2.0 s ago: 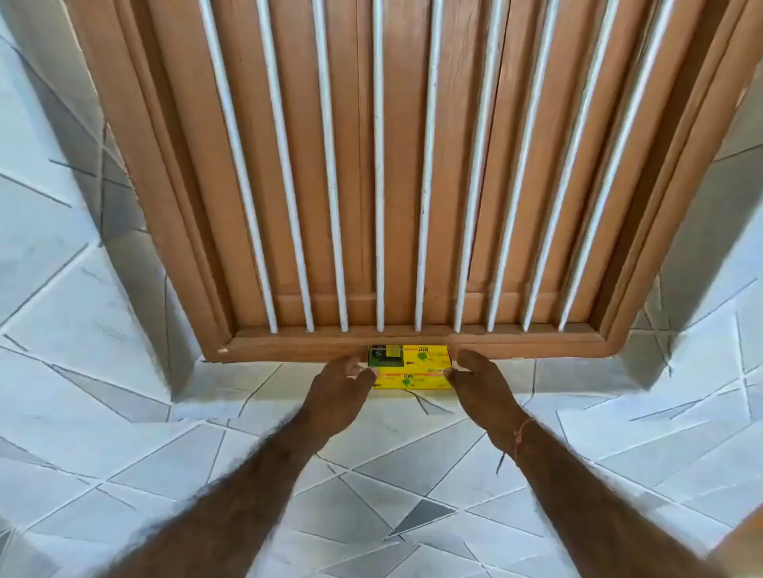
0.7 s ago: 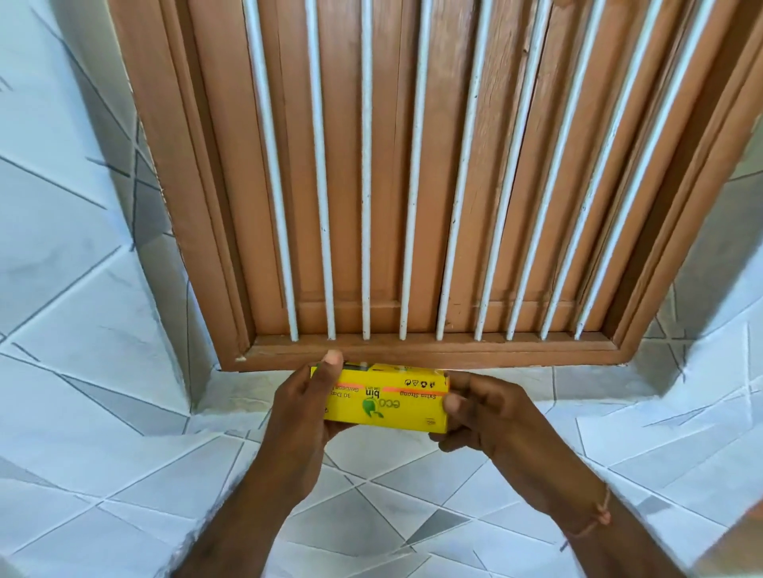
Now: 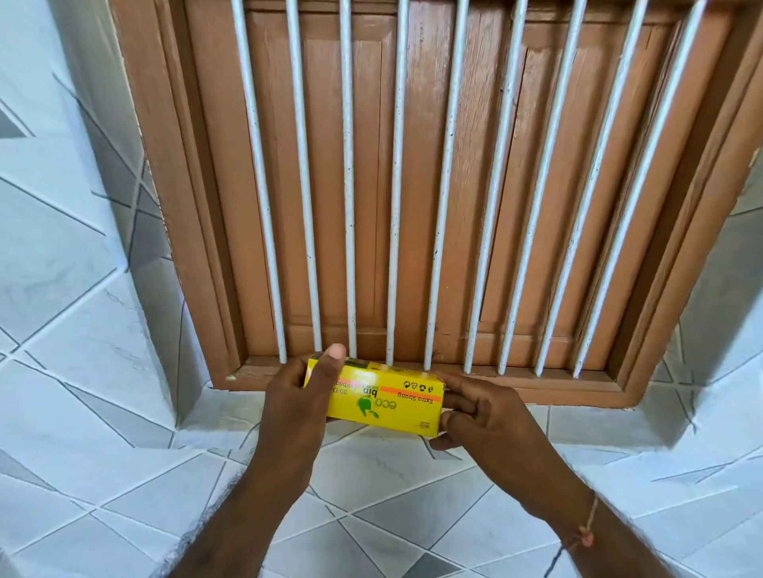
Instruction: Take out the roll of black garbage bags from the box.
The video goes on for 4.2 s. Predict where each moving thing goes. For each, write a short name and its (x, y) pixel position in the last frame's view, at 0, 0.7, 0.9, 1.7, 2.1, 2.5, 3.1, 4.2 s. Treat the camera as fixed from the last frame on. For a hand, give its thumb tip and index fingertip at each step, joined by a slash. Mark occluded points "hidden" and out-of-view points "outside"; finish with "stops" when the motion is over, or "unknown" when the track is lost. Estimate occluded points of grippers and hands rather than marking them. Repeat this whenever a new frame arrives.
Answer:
yellow cardboard box: (376, 397) (370, 392) (366, 392) (371, 395) (414, 396) (446, 403) (434, 393) (408, 361)
left hand: (340, 344)/(345, 364) (334, 339)/(341, 362) (331, 341)/(339, 363) (340, 330)/(343, 358) (443, 342)/(396, 337) (503, 377)/(450, 326) (457, 328)/(397, 343) (435, 301)/(385, 302)
right hand: (445, 414)/(412, 382) (430, 402)/(394, 379) (430, 405)/(394, 382) (448, 421)/(443, 419) (443, 412)/(410, 403) (445, 415)/(423, 421) (469, 405)/(424, 389) (455, 418)/(422, 407)

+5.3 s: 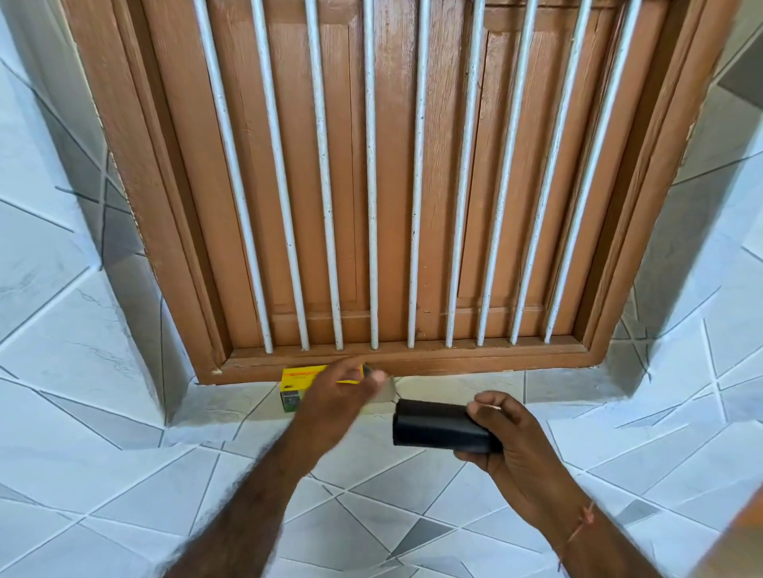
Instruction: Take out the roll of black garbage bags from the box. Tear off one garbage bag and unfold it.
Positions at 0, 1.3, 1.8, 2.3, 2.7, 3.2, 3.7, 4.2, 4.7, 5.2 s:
roll of black garbage bags: (444, 427) (443, 439) (484, 430) (455, 432) (480, 431) (508, 420) (486, 416) (496, 421) (479, 442) (471, 433)
single black garbage bag: hidden (406, 405) (363, 386) (323, 480) (389, 467) (347, 431) (355, 497) (386, 478) (371, 467) (391, 473)
left hand: (383, 370)/(371, 365) (384, 392)/(389, 408) (269, 356)/(278, 365) (368, 366)/(365, 346) (404, 401)/(396, 419) (307, 385)/(292, 403) (354, 397)/(355, 399) (422, 398)/(415, 406) (395, 410)/(391, 419) (411, 398)/(395, 419)
right hand: (463, 408)/(470, 402) (433, 402)/(413, 399) (464, 406)/(453, 396) (426, 435)/(410, 400) (469, 433)/(436, 412) (492, 417)/(474, 401) (465, 425)/(437, 388) (489, 406)/(449, 396) (467, 421)/(438, 407) (433, 403)/(436, 377)

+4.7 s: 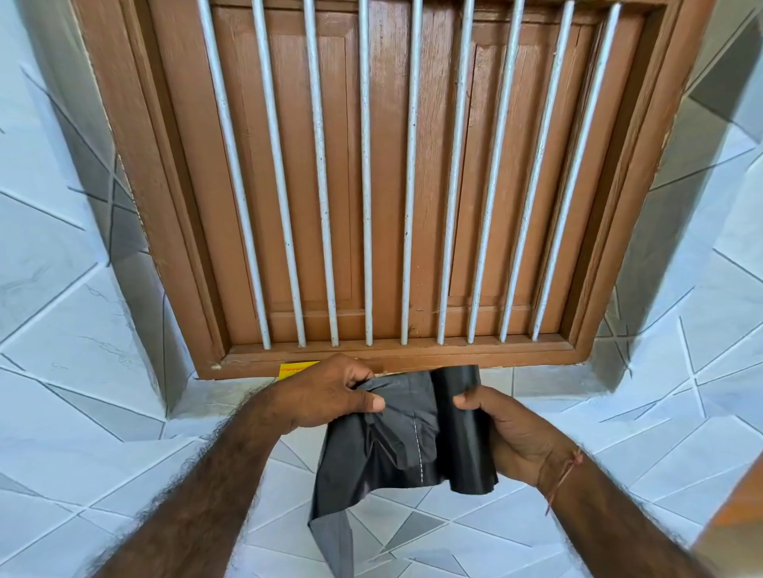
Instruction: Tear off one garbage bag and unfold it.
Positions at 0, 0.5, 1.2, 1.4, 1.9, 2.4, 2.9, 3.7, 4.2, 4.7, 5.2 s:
yellow cardboard box: (300, 372) (300, 372) (300, 372) (300, 372) (300, 372) (318, 367) (342, 364) (384, 368) (393, 371) (383, 358) (390, 354)
roll of black garbage bags: (465, 429) (458, 422) (451, 410) (445, 406) (509, 399) (468, 401) (476, 376) (442, 349) (430, 359) (396, 359) hidden
single black garbage bag: (364, 453) (382, 459) (399, 475) (394, 473) (301, 519) (317, 485) (310, 477) (346, 489) (364, 498) (367, 488) (354, 481)
left hand: (387, 400)/(383, 409) (402, 389)/(386, 408) (413, 380)/(401, 404) (406, 377)/(397, 400) (327, 417)/(320, 404) (354, 394)/(362, 363) (362, 392)/(379, 367) (410, 399)/(390, 323) (430, 391)/(403, 318) (422, 385)/(398, 330) (419, 384)/(401, 338)
right hand: (453, 409)/(427, 398) (422, 394)/(426, 371) (423, 363)/(424, 361) (416, 359)/(419, 359) (518, 358)/(519, 362) (466, 387)/(472, 367) (481, 357)/(486, 339) (444, 329)/(471, 307) (410, 360)/(434, 336) (417, 351)/(428, 328) (409, 357)/(419, 332)

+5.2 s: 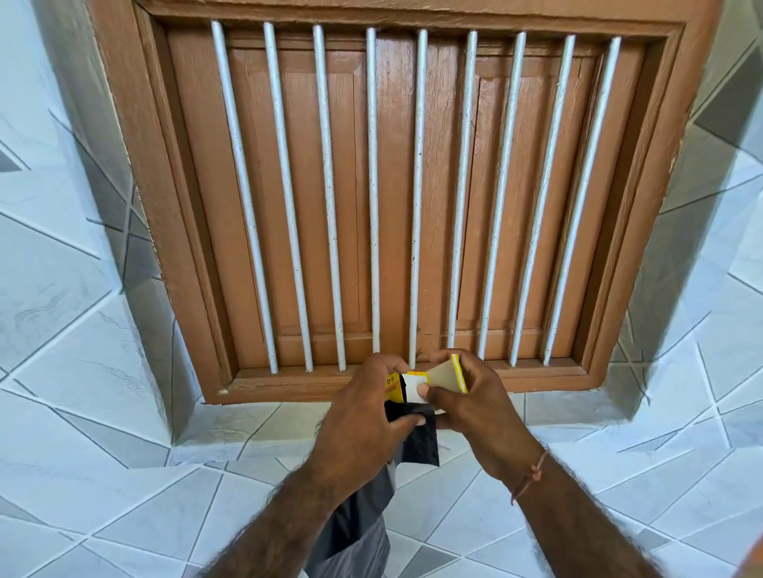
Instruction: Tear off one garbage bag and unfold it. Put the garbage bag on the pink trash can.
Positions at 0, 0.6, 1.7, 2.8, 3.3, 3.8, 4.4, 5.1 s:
yellow cardboard box: (397, 387) (369, 395) (416, 376) (411, 403) (415, 408) stops
single black garbage bag: (360, 518) (358, 527) (368, 506) (362, 502) (351, 495) outside hidden hidden
left hand: (427, 414)/(408, 367) (418, 410)/(413, 357) (387, 408)/(375, 370) (382, 416)/(389, 408) (357, 382)/(366, 370) (294, 360)/(294, 321) unknown
right hand: (417, 386)/(426, 360) (403, 379)/(412, 365) (450, 370)/(457, 350) (432, 415)/(441, 395) (368, 457)/(380, 433) outside unknown

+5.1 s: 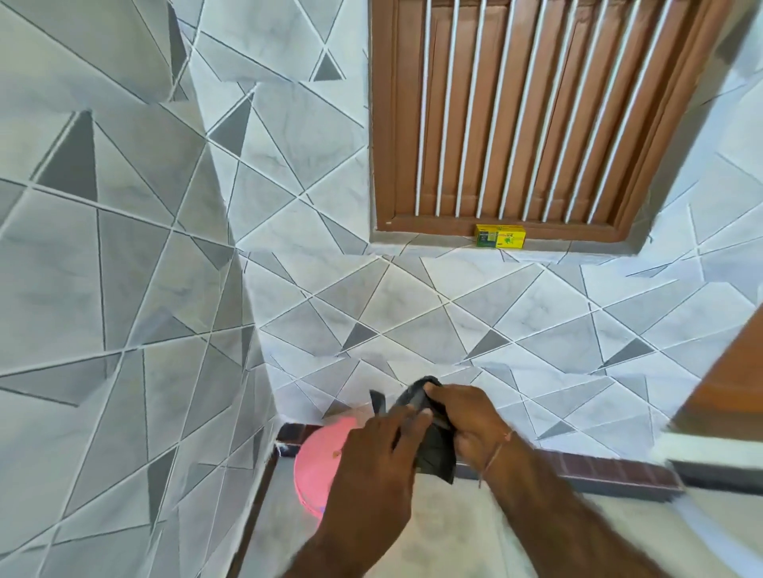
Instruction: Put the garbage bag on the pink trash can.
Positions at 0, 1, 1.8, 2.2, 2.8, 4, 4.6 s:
single black garbage bag: (429, 431) (441, 444) (436, 447) (430, 447) (424, 444) (425, 456) (421, 438)
left hand: (420, 472)/(427, 421) (380, 376)/(388, 380) (410, 381)/(394, 412) (332, 407)/(347, 397) (363, 383)/(345, 403) (362, 419)/(376, 402) (308, 403)/(273, 393)
right hand: (421, 391)/(420, 398) (478, 386)/(477, 387) (437, 397)/(438, 394) (510, 383)/(501, 380) (498, 394)/(471, 397) (454, 392)/(436, 381) (507, 407)/(501, 396)

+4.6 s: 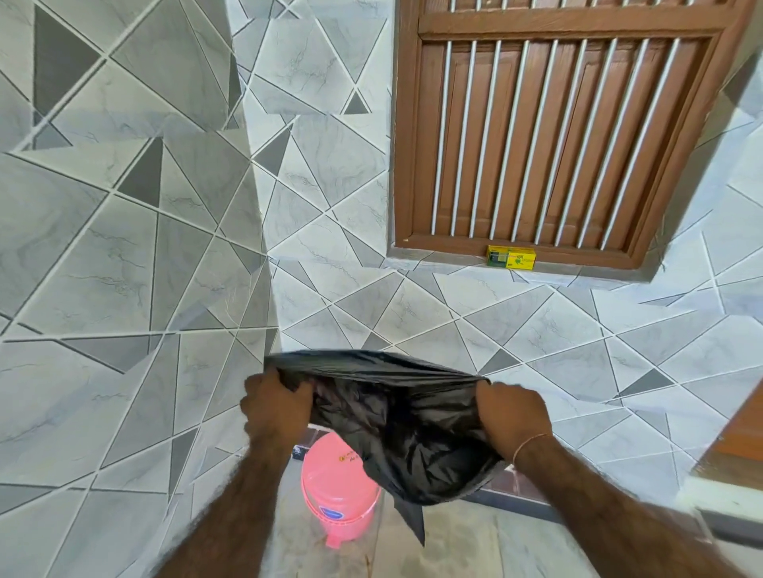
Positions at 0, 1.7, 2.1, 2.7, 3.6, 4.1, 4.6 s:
single black garbage bag: (403, 423) (400, 285) (411, 495) (412, 426) (435, 487) (391, 438) (307, 345)
left hand: (307, 381)/(279, 372) (260, 306)/(258, 278) (304, 483)/(308, 464) (323, 386)/(314, 378) (343, 499)/(336, 457) (304, 424)/(291, 383) (235, 347)/(236, 335)
right hand: (486, 404)/(482, 394) (540, 319)/(540, 305) (505, 505)/(505, 478) (484, 398)/(485, 365) (500, 447)/(487, 401) (460, 399)/(449, 354) (383, 346)/(375, 342)

